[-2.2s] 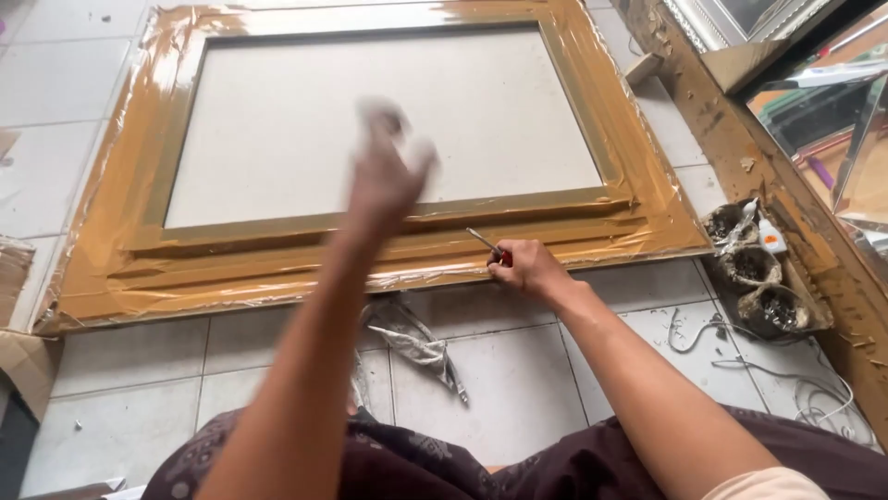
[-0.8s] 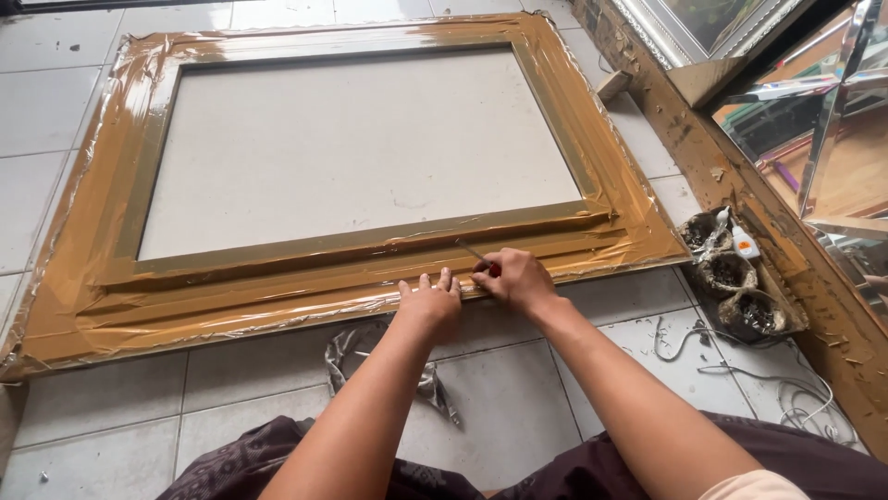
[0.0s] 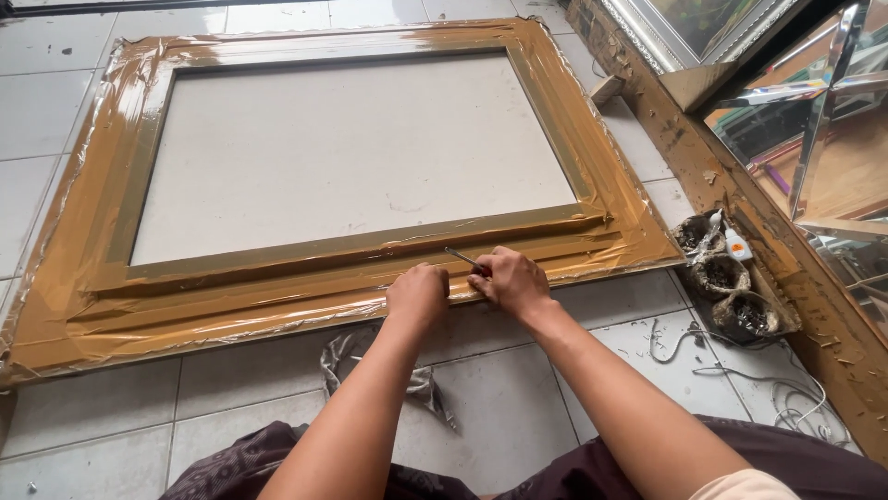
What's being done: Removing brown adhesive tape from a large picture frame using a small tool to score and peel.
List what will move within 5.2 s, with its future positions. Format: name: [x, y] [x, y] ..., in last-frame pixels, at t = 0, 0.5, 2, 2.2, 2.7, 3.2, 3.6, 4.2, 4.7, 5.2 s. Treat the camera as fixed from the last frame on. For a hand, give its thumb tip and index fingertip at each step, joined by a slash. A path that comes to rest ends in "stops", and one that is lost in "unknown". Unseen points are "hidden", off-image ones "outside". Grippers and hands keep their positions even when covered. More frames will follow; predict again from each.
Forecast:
large picture frame wrapped in brown tape: [346, 149] [346, 149] [341, 130] [337, 124] [330, 138] [304, 136] stops
screwdriver with red and black handle: [477, 267] [530, 237] [544, 275] [553, 269] [557, 284] [497, 273] [505, 296] [495, 288] [478, 289] [482, 295]
left hand: [435, 293]/[447, 296] [434, 289]/[440, 288] [334, 239]/[316, 225] [349, 239]/[332, 219] [353, 258]/[325, 238] [463, 266]/[447, 240] [443, 305]/[436, 242] [427, 298]/[396, 225] [429, 299]/[397, 230] [425, 297]/[389, 230]
right hand: [474, 278]/[478, 277] [525, 254]/[530, 262] [538, 260]/[543, 258] [543, 254]/[556, 232] [545, 274]/[554, 271] [499, 259]/[491, 248] [506, 306]/[506, 288] [501, 287]/[497, 278] [478, 298]/[469, 291] [484, 296]/[479, 286]

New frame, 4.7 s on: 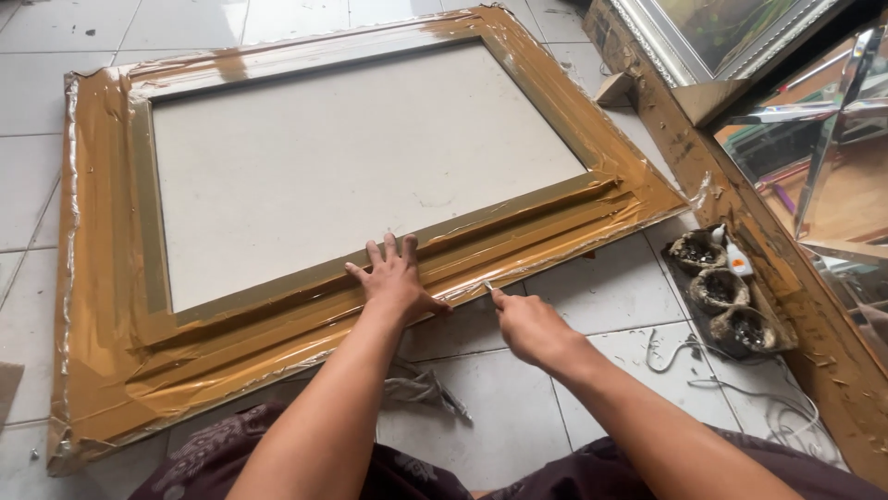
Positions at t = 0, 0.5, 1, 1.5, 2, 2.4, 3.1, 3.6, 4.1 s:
screwdriver with red and black handle: [501, 300] [503, 305] [506, 307] [499, 308] [511, 302] [490, 253] [477, 271] [487, 270] [500, 259]
right hand: [502, 309]/[490, 301] [507, 306]/[498, 295] [506, 302]/[496, 303] [496, 305]/[499, 332] [501, 306]/[524, 331] [483, 234]/[482, 273] [471, 291]/[474, 290] [474, 290]/[479, 289] [488, 275]/[488, 272]

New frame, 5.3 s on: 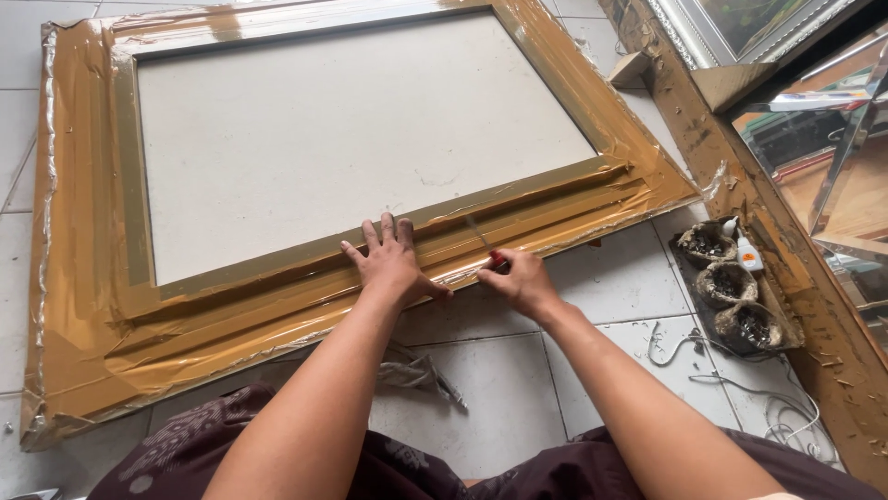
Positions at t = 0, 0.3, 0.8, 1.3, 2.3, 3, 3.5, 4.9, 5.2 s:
screwdriver with red and black handle: [494, 254] [494, 249] [610, 269] [545, 261] [512, 286] [511, 286] [510, 287] [556, 265] [542, 298]
left hand: [448, 296]/[405, 226] [448, 296]/[406, 227] [454, 295]/[413, 226] [454, 295]/[413, 224] [445, 300]/[410, 228] [449, 305]/[410, 233] [451, 306]/[409, 231] [501, 334]/[442, 332] [513, 328]/[464, 316]
right hand: [476, 276]/[482, 271] [475, 268]/[483, 264] [594, 289]/[609, 300] [543, 270]/[543, 265] [508, 286]/[512, 291] [510, 286]/[519, 293] [509, 288]/[519, 300] [541, 277]/[554, 269] [536, 312]/[543, 298]

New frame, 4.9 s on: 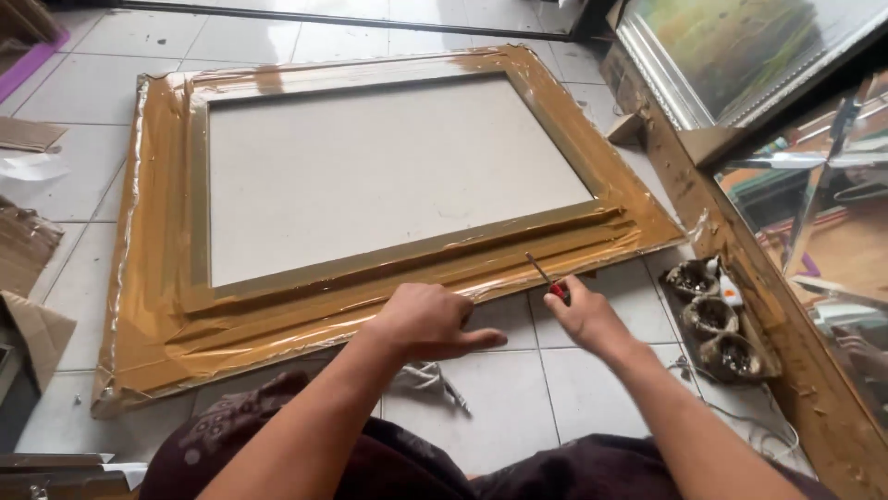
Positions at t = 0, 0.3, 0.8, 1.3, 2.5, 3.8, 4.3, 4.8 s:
screwdriver with red and black handle: [556, 289] [544, 320] [523, 320] [497, 344] [464, 344] [458, 340] [458, 344] [462, 333]
left hand: [503, 337]/[452, 339] [514, 336]/[472, 327] [443, 284]/[451, 275] [421, 270]/[398, 258] [428, 274]/[415, 253] stops
right hand: [542, 298]/[555, 294] [539, 332]/[546, 321] [519, 330]/[524, 321] [492, 326]/[486, 322] [466, 331]/[461, 329] [473, 326]/[460, 332] [471, 326]/[452, 335] [478, 320]/[464, 330]

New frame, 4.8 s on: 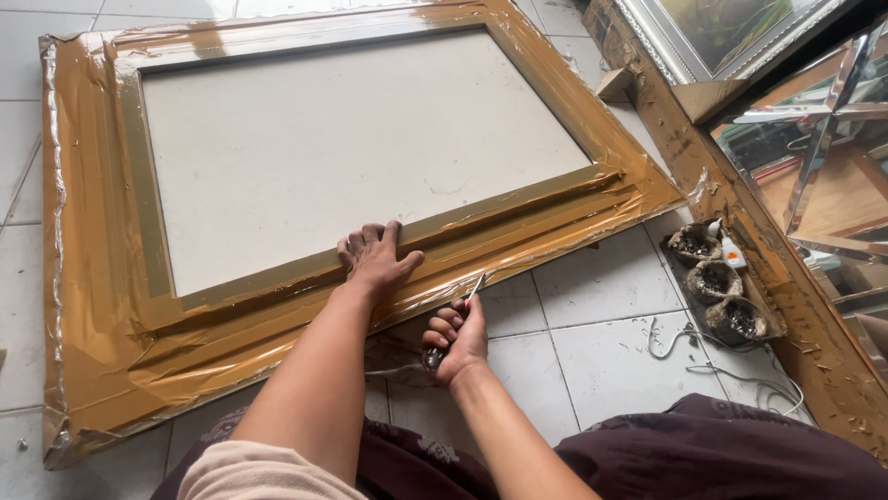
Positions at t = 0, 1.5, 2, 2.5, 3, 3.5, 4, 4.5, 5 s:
screwdriver with red and black handle: [461, 311] [483, 263] [480, 265] [477, 262] [482, 255] [486, 263] [486, 255] [539, 261] [598, 272]
left hand: [418, 252]/[397, 228] [437, 285]/[392, 220] [436, 284]/[390, 220] [435, 285]/[390, 221] [435, 287]/[390, 223] [433, 287]/[388, 223] [435, 288]/[389, 223] [440, 288]/[392, 221] [495, 145]/[502, 160]
right hand: [476, 296]/[464, 308] [476, 276]/[485, 280] [475, 274]/[481, 274] [479, 276]/[477, 266] [477, 270]/[482, 270] [483, 277]/[480, 274] [478, 271]/[482, 271] [533, 281]/[545, 288] [577, 285]/[593, 275]

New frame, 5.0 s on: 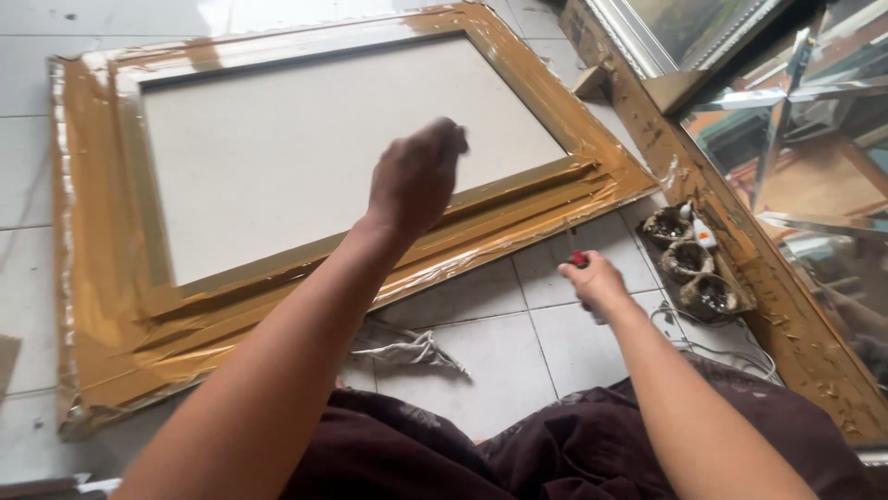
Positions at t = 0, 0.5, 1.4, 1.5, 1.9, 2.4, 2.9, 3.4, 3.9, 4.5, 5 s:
screwdriver with red and black handle: [579, 260] [469, 280] [468, 269] [468, 270] [462, 279] [467, 284] [477, 287] [475, 303] [465, 245] [441, 254] [438, 263]
left hand: [462, 137]/[472, 150] [391, 288]/[377, 228] [362, 243]/[346, 234] [361, 242]/[344, 233] [356, 244]/[342, 236] [357, 248]/[343, 240] [363, 245]/[350, 237] [368, 242]/[353, 231] [397, 276]/[404, 272] [396, 317]/[391, 298] [400, 324]/[393, 292]
right hand: [558, 273]/[575, 263] [469, 287]/[461, 274] [470, 271]/[460, 278] [469, 271]/[461, 276] [475, 287]/[454, 278] [468, 290]/[456, 291] [477, 281]/[473, 299] [477, 284]/[469, 310] [451, 267]/[455, 259] [431, 278]/[436, 268] [440, 277]/[435, 269]

